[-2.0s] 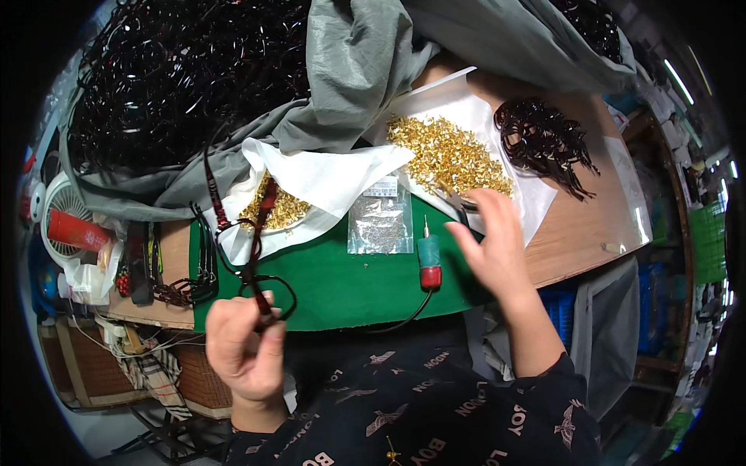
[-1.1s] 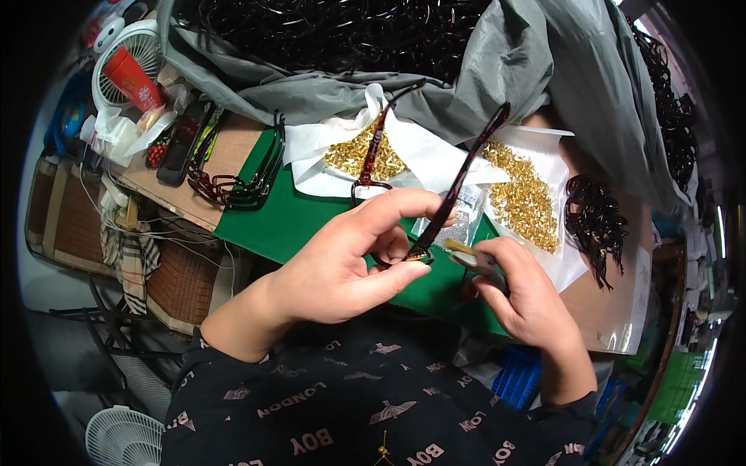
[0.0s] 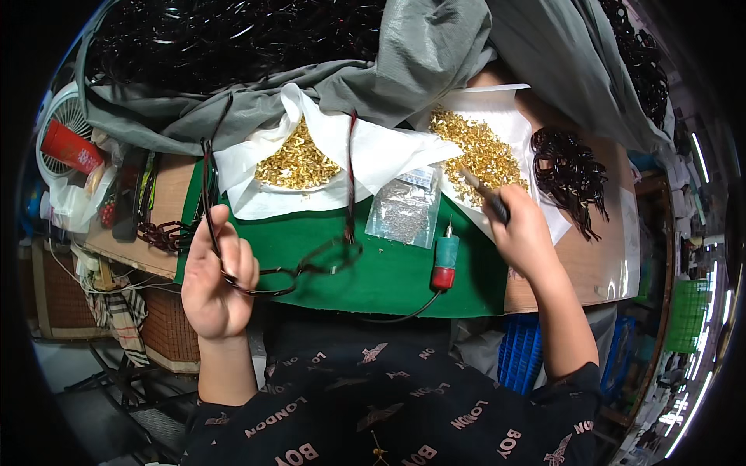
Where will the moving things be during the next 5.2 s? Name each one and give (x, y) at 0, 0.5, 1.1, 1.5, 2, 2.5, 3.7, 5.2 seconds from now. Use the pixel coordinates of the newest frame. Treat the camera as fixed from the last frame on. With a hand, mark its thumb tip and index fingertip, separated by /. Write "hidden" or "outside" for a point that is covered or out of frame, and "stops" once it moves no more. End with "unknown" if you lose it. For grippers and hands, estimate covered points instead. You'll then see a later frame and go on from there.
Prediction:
dark red tortoiseshell eyeglass frame: (300, 269) (249, 270) (380, 280) (376, 286) (382, 283) (378, 272) (365, 284) (347, 320)
black-handled pliers: (490, 198) (482, 180) (431, 327) (422, 336) (409, 339) (413, 306) (403, 299) (485, 216)
teal and red electric screwdriver: (445, 259) (445, 259) (445, 259) (445, 259) (445, 259) (445, 259) (445, 259) (422, 275)
left hand: (213, 255)/(228, 205) (340, 286)/(328, 253) (385, 325)/(381, 250) (378, 327)/(380, 241) (377, 327)/(384, 240) (370, 310)/(376, 233) (351, 326)/(373, 253) (271, 279)/(302, 278)
right hand: (486, 218)/(492, 210) (480, 197)/(485, 189) (383, 315)/(392, 299) (388, 325)/(388, 302) (388, 324)/(379, 303) (397, 304)/(378, 289) (409, 309)/(404, 288) (416, 276)/(410, 249)

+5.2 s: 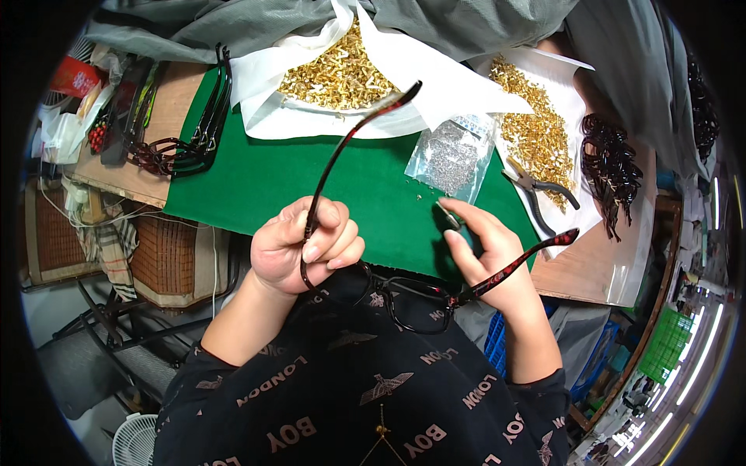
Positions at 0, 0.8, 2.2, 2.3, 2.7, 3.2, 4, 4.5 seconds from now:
dark red tortoiseshell eyeglass frame: (382, 283) (344, 242) (325, 195) (336, 242) (257, 184) (352, 222) (368, 295) (365, 302)
teal and red electric screwdriver: (464, 236) (470, 226) (435, 234) (432, 235) (510, 147) hidden hidden hidden
left hand: (287, 217)/(332, 221) (267, 197)/(309, 173) (291, 184)/(332, 166) (249, 167)/(287, 143) (356, 232)/(365, 188) (351, 258)/(362, 212) (201, 309)/(258, 310) (213, 303)/(265, 291)
right hand: (453, 235)/(452, 203) (465, 226)/(459, 194) (386, 263)/(376, 228) (443, 247)/(445, 210) (502, 149)/(511, 146) (488, 185)/(493, 155) (437, 249)/(423, 213) (439, 246)/(424, 215)

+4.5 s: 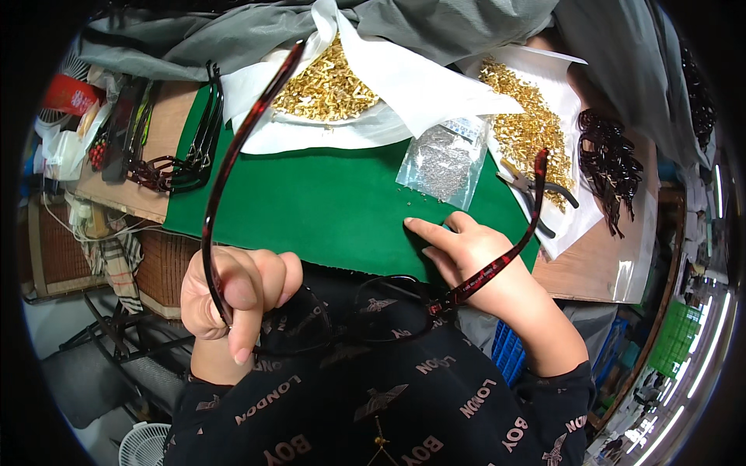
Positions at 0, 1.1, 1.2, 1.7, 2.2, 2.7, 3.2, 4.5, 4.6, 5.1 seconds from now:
dark red tortoiseshell eyeglass frame: (350, 315) (291, 261) (292, 263) (315, 268) (321, 267) (335, 258) (334, 252) hidden hidden hidden
dark red tortoiseshell eyeglass frame: hidden hidden hidden hidden hidden hidden hidden outside outside (86, 275)
teal and red electric screwdriver: hidden hidden hidden hidden hidden (394, 263) (379, 258) (443, 242) (448, 245) (339, 129)
left hand: (204, 316)/(251, 305) (203, 262)/(239, 208) (201, 258)/(239, 206) (220, 241)/(262, 198) (234, 234)/(278, 191) (316, 220)/(364, 204) (318, 219)/(361, 202) outside unknown
right hand: (435, 253)/(418, 223) (435, 258)/(412, 222) (435, 258)/(412, 224) (436, 259)/(412, 223) (454, 250)/(442, 212) (377, 277)/(357, 242) (374, 265)/(361, 239) (424, 245)/(427, 227) (423, 246)/(429, 233) (333, 137)/(343, 122)

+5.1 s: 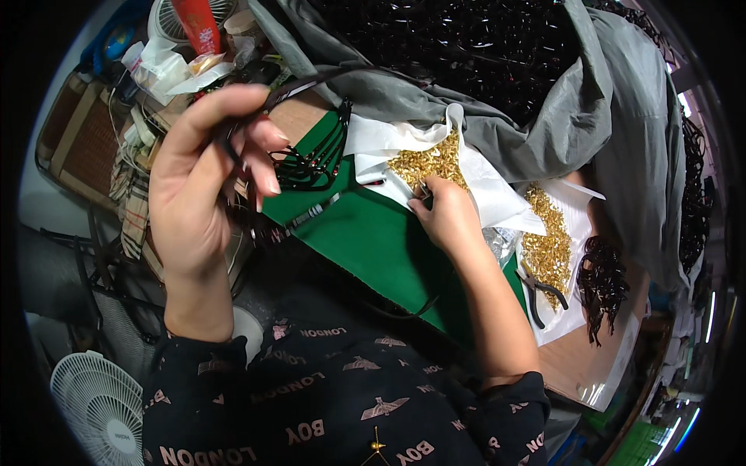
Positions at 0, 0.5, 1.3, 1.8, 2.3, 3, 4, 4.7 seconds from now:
dark red tortoiseshell eyeglass frame: (251, 192) (406, 266) (436, 292) (428, 245) (449, 257) (464, 279) (449, 266) (398, 274)
black-handled pliers: (535, 288) (535, 288) (535, 288) (535, 287) (539, 290) (484, 306) (507, 303) (532, 245)
teal and red electric screwdriver: (427, 200) (491, 269) (492, 318) (498, 322) stops
small gold hinge ornament: hidden (453, 255) (439, 264) (428, 271) (446, 275) (461, 294) hidden hidden
left hand: (225, 147)/(253, 86) (398, 293)/(423, 242) (434, 298)/(461, 274) (431, 281)/(449, 241) (448, 285)/(470, 246) (454, 305)/(492, 256) (410, 256)/(435, 193) (396, 240)/(400, 203)
right hand: (415, 204)/(427, 196) (454, 266)/(457, 259) (465, 314)/(476, 303) (531, 301)/(547, 278) (531, 308)/(550, 287) (486, 327)/(499, 311) (508, 317)/(512, 303) (526, 258)/(533, 255)

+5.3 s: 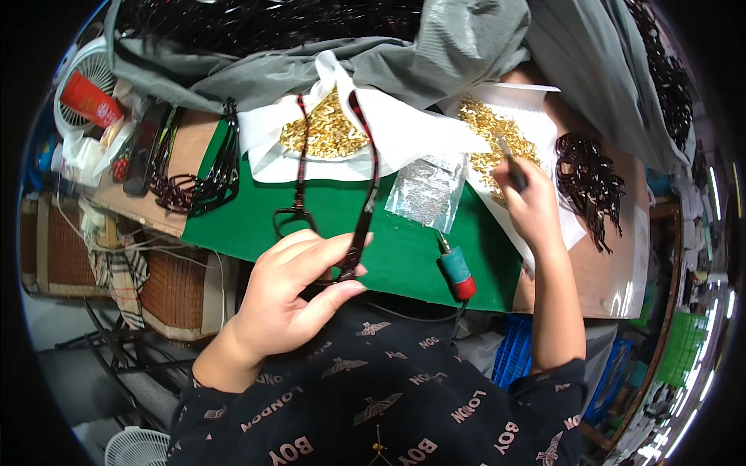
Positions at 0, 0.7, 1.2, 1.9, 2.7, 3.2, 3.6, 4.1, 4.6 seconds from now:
dark red tortoiseshell eyeglass frame: (353, 254) (408, 262) (393, 248) (409, 249) (382, 254) (356, 244) (408, 269) (285, 240) (337, 301)
black-handled pliers: (513, 169) (449, 239) (456, 228) (445, 222) (412, 276) (456, 265) (431, 286) (507, 211) (507, 211)
teal and red electric screwdriver: (456, 271) (456, 271) (456, 271) (456, 271) (456, 271) (456, 271) (456, 271) (456, 271) (427, 255)
left hand: (355, 288)/(366, 237) (407, 292)/(418, 238) (400, 266)/(409, 209) (404, 284)/(412, 215) (372, 288)/(403, 220) (321, 244)/(322, 179) (396, 305)/(411, 232) (227, 317)/(249, 300) (248, 292)/(287, 286)
right hand: (500, 183)/(499, 176) (415, 278)/(418, 265) (413, 267)/(415, 253) (398, 272)/(416, 239) (422, 288)/(421, 262) (430, 283)/(450, 269) (432, 287)/(424, 251) (469, 247)/(487, 214) (418, 261)/(417, 227)

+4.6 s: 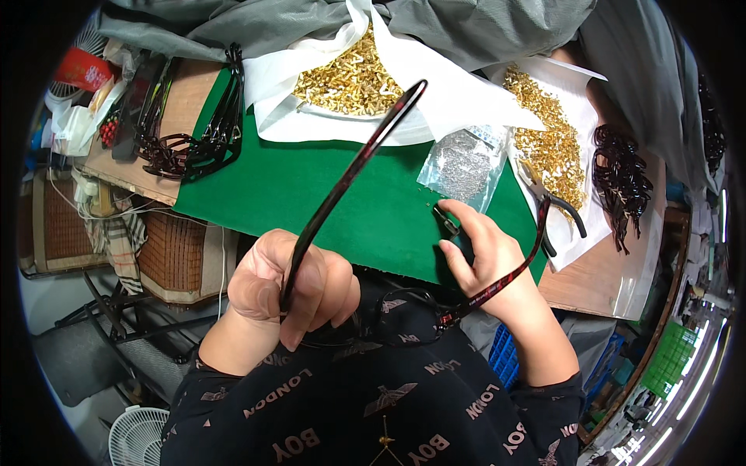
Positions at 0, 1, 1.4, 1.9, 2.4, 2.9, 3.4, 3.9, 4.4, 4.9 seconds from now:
dark red tortoiseshell eyeglass frame: (371, 315) (356, 293) (364, 293) (342, 263) (353, 251) (353, 250) (397, 260) (366, 228) (339, 300) (342, 319)
teal and red electric screwdriver: (459, 240) (452, 248) (451, 238) (452, 241) (432, 267) (414, 256) (477, 307) (558, 260) (502, 237) (468, 221)
left hand: (253, 299)/(305, 296) (226, 280)/(267, 267) (237, 271)/(279, 266) (254, 241)/(298, 211) (337, 211)/(385, 205) (341, 214)/(386, 206) (351, 300)/(408, 196) (453, 329)/(486, 285) (241, 233)/(281, 257) (217, 274)/(262, 288)
right hand: (449, 245)/(451, 207) (442, 252)/(439, 207) (437, 245)/(444, 196) (451, 243)/(442, 204) (404, 287)/(380, 235) (390, 268)/(384, 239) (436, 308)/(429, 250) (526, 265)/(543, 229) (491, 254)/(486, 218) (457, 240)/(434, 207)

